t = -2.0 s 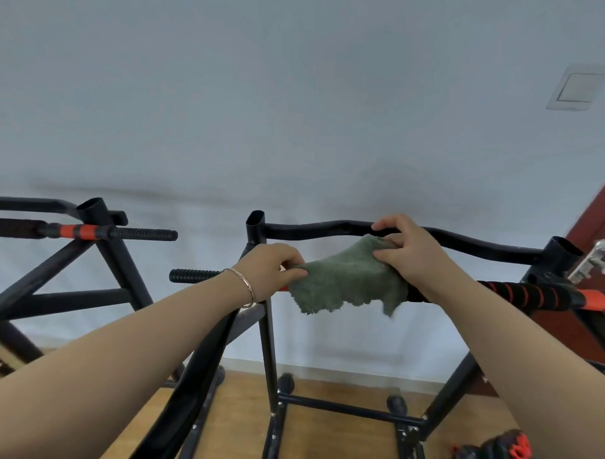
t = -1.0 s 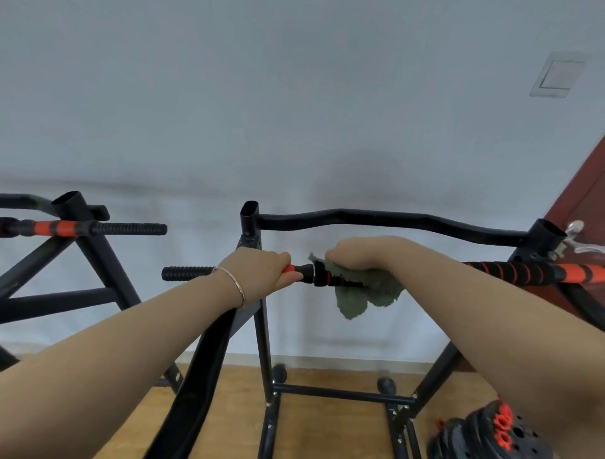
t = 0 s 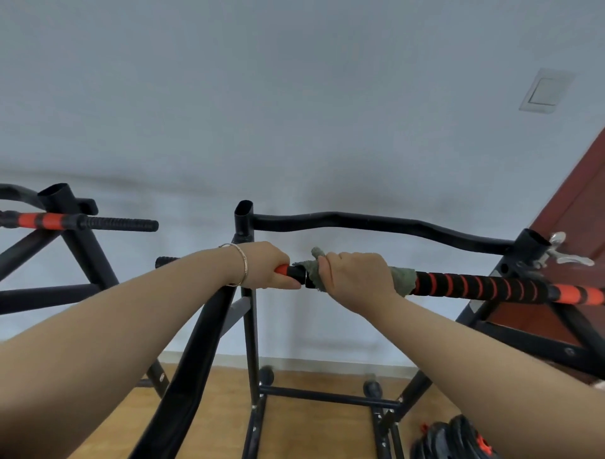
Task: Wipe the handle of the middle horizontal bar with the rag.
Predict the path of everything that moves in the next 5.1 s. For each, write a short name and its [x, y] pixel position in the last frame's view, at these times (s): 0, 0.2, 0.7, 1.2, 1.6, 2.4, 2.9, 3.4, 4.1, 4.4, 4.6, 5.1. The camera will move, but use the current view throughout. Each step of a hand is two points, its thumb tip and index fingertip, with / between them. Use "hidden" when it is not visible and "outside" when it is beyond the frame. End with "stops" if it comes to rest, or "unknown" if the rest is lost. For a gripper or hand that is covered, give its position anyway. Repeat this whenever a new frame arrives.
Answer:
green rag: [359, 274] [346, 293] [353, 274] [362, 291] [387, 275] [384, 296] [372, 275] [374, 289] [378, 297] [379, 270] [377, 272] [393, 276]
left hand: [301, 282]/[274, 278] [300, 281]/[274, 271] [306, 286]/[280, 278] [304, 284]/[277, 269] [305, 286]/[281, 272] [337, 287]/[317, 269] [338, 285]/[320, 276] [334, 284]/[316, 267] [341, 301]/[320, 286] [343, 289]/[325, 277] [344, 290]/[327, 278] [339, 291]/[322, 282]
right hand: [330, 266]/[342, 276] [326, 254]/[334, 271] [325, 261]/[344, 274] [335, 256]/[342, 274] [398, 280]/[395, 259] [355, 256]/[366, 276] [357, 257]/[361, 265] [363, 255]/[364, 270] [361, 264]/[366, 282] [365, 269]/[367, 267] [388, 276]/[394, 266] [383, 258]/[385, 265]

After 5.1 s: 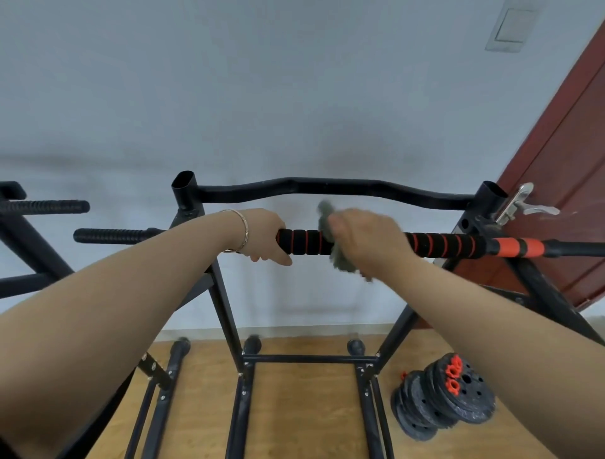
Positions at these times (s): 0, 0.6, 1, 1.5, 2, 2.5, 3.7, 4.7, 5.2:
green rag: [340, 241] [339, 255] [334, 240] [331, 237] [344, 255] [380, 214] [355, 247] [351, 246] [357, 246]
left hand: [290, 261]/[273, 253] [294, 264]/[272, 253] [298, 257]/[278, 254] [306, 265]/[292, 255] [298, 245]/[282, 243] [325, 265]/[311, 248] [322, 264]/[300, 251] [320, 249]/[289, 242] [309, 247]/[281, 255]
right hand: [328, 224]/[333, 230] [324, 237]/[323, 246] [317, 224]/[314, 226] [321, 228]/[331, 242] [322, 223]/[328, 242] [394, 178]/[385, 194] [350, 226]/[358, 233] [344, 213]/[359, 232] [338, 229]/[346, 239]

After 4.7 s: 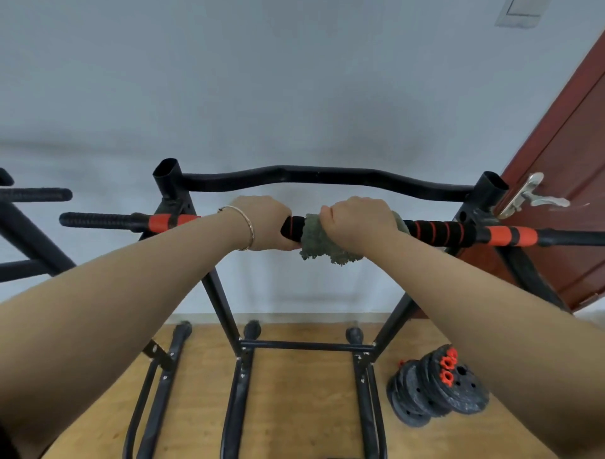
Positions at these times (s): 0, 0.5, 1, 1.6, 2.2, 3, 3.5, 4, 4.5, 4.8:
green rag: [336, 239] [340, 240] [334, 239] [343, 247] [333, 247] [342, 247] [354, 243] [364, 241] [280, 191] [238, 192]
left hand: [305, 242]/[274, 233] [292, 239]/[264, 246] [294, 240]/[259, 238] [302, 239]/[263, 231] [300, 222]/[261, 238] [275, 222]/[271, 225] [340, 217]/[330, 207] [378, 218]/[352, 227] [286, 143]/[277, 177] [242, 142]/[244, 178]
right hand: [331, 204]/[346, 225] [319, 222]/[334, 231] [329, 207]/[342, 226] [325, 207]/[335, 228] [325, 209]/[336, 229] [321, 211]/[328, 232] [368, 184]/[362, 185] [405, 185]/[391, 185] [369, 192]/[372, 204] [338, 215]/[337, 214]

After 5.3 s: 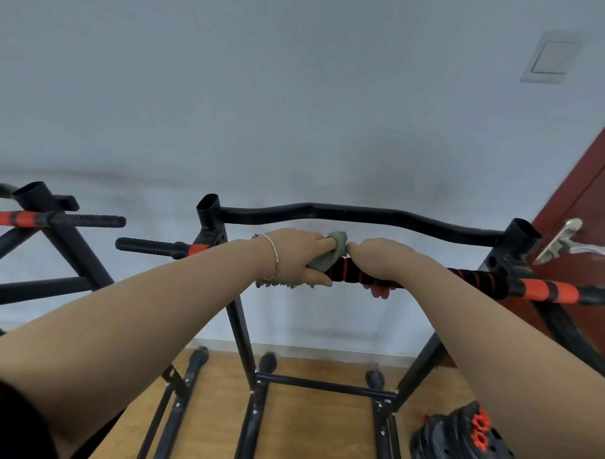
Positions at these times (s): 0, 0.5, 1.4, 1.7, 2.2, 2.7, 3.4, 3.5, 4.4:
green rag: [312, 257] [303, 277] [312, 280] [313, 277] [368, 248] [382, 264] [369, 282] [366, 285] [339, 269]
black and red bar with foam grip: [364, 271] [369, 276] [368, 280] [368, 279] [373, 272] [374, 272] [369, 279] [368, 279] [340, 266]
left hand: [331, 280]/[321, 260] [349, 278]/[314, 281] [357, 268]/[314, 278] [356, 241]/[336, 259] [388, 234]/[375, 245] [392, 261]/[390, 252] [396, 261]/[383, 271] [392, 263]/[386, 268] [349, 247]/[345, 250]
right hand: [354, 246]/[363, 277] [368, 274]/[371, 274] [373, 257]/[402, 294] [382, 256]/[407, 283] [413, 244]/[424, 268] [418, 251]/[426, 271] [424, 273]/[443, 284] [428, 283]/[444, 289] [398, 252]/[413, 269]

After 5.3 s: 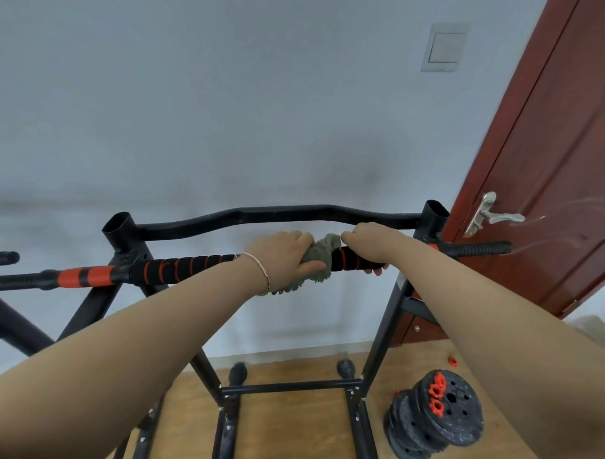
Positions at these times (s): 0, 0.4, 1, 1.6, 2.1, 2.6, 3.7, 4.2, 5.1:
green rag: [310, 261] [305, 270] [308, 273] [308, 275] [311, 272] [305, 273] [315, 266] [315, 252] [326, 262]
black and red bar with foam grip: [272, 264] [268, 267] [268, 271] [269, 273] [264, 272] [262, 274] [274, 262] [264, 263] [268, 265]
left hand: [323, 260]/[304, 250] [332, 261]/[304, 266] [340, 253]/[307, 274] [340, 250]/[313, 276] [343, 261]/[308, 272] [343, 262]/[309, 273] [331, 259]/[310, 254] [301, 247]/[297, 234] [288, 240]/[268, 269]
right hand: [347, 234]/[359, 259] [355, 240]/[362, 255] [363, 265]/[369, 263] [365, 260]/[368, 258] [346, 242]/[361, 252] [340, 244]/[381, 271] [344, 224]/[370, 254] [340, 221]/[332, 218] [308, 264]/[327, 253]

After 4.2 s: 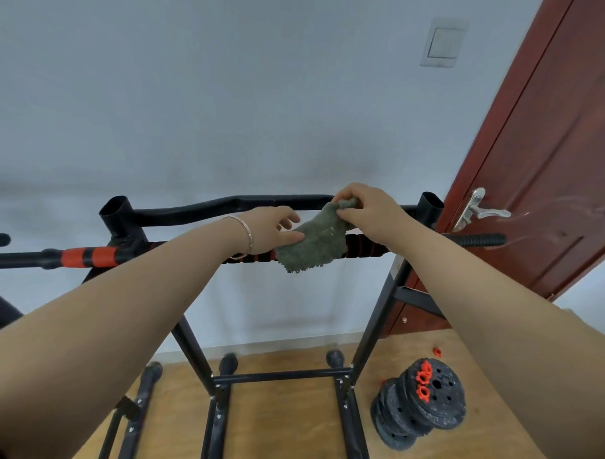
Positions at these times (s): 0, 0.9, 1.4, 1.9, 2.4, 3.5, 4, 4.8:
green rag: [316, 239] [326, 249] [333, 233] [320, 241] [330, 245] [308, 248] stops
left hand: [302, 234]/[298, 222] [289, 227]/[268, 256] [276, 241]/[274, 236] [270, 236]/[264, 242] [261, 242]/[271, 231] [278, 256]/[255, 255] [278, 255]/[255, 253] [281, 242]/[248, 260]
right hand: [341, 209]/[333, 206] [309, 250]/[326, 241] [330, 208]/[332, 209] [312, 250]/[315, 232] [300, 255]/[324, 242] [313, 242]/[298, 238] [305, 250]/[314, 236] [293, 242]/[321, 237]

